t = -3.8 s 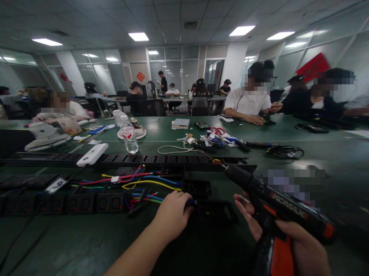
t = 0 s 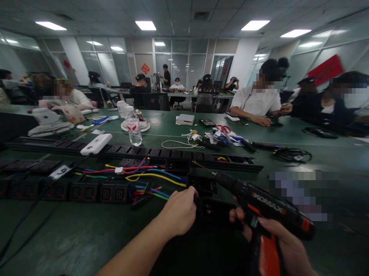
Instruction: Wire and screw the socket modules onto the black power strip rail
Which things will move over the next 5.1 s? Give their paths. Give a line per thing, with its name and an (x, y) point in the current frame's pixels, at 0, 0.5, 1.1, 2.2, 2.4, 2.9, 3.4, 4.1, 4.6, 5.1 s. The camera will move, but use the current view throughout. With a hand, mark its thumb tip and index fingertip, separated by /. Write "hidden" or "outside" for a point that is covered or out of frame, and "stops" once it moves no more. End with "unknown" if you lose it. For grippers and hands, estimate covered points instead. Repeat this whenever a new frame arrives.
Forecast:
black and orange cordless drill: (267, 209) (268, 207) (271, 208) (251, 196) (250, 197) (256, 201) (259, 204) (261, 205) (263, 206) (267, 213)
black socket module housing: (215, 212) (214, 211) (217, 208) (208, 207) (208, 207) (209, 208) stops
left hand: (191, 202)/(198, 200) (192, 204)/(200, 199) (188, 206)/(191, 204) (186, 205)/(190, 205) (186, 206)/(189, 206) (188, 206)/(191, 207) (191, 206)/(200, 198) (187, 207)/(207, 198) (187, 210)/(206, 199) (188, 210)/(208, 201)
right hand: (257, 214)/(242, 207) (259, 219)/(246, 212) (259, 213)/(246, 209) (243, 204)/(231, 200) (242, 205)/(230, 203) (247, 210)/(233, 199) (253, 214)/(236, 210) unknown

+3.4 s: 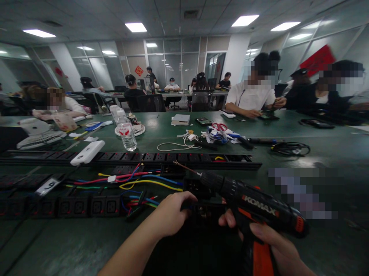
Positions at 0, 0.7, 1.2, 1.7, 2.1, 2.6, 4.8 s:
black and orange cordless drill: (257, 209) (260, 210) (262, 211) (267, 218) (271, 223) (274, 222) (276, 225)
black socket module housing: (208, 214) (207, 215) (207, 216) (209, 215) (209, 215) (212, 218) (217, 218)
bundle of blue, green and red wires: (148, 202) (142, 202) (143, 203) (141, 206) (141, 206) (187, 214) (187, 214)
left hand: (188, 213)/(197, 202) (184, 214)/(205, 202) (184, 216)/(204, 202) (185, 217)/(206, 205) (188, 216)/(203, 205) (183, 191)/(187, 189) (187, 186)/(190, 184)

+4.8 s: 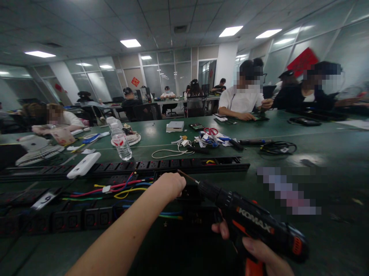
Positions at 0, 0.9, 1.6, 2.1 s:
black and orange cordless drill: (251, 221) (250, 220) (242, 216) (233, 203)
black socket module housing: (201, 219) (199, 219) (195, 216) (193, 210)
bundle of blue, green and red wires: (165, 215) (165, 215) (137, 209) (123, 211)
left hand: (179, 191)/(182, 189) (170, 213)/(171, 218) (177, 214)/(181, 214) (171, 211)/(175, 205)
right hand: (245, 236)/(224, 218) (242, 229)/(224, 217) (237, 230)/(220, 225) (229, 216)/(216, 215)

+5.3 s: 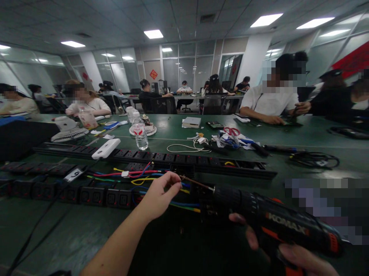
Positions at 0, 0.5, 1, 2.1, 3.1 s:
black and orange cordless drill: hidden (271, 214) hidden (271, 217) (263, 215)
bundle of blue, green and red wires: (179, 205) (155, 198) stops
left hand: (182, 184)/(182, 183) (194, 211)/(196, 208) (194, 210)/(203, 209) (195, 209)/(206, 200) (193, 209)/(209, 199)

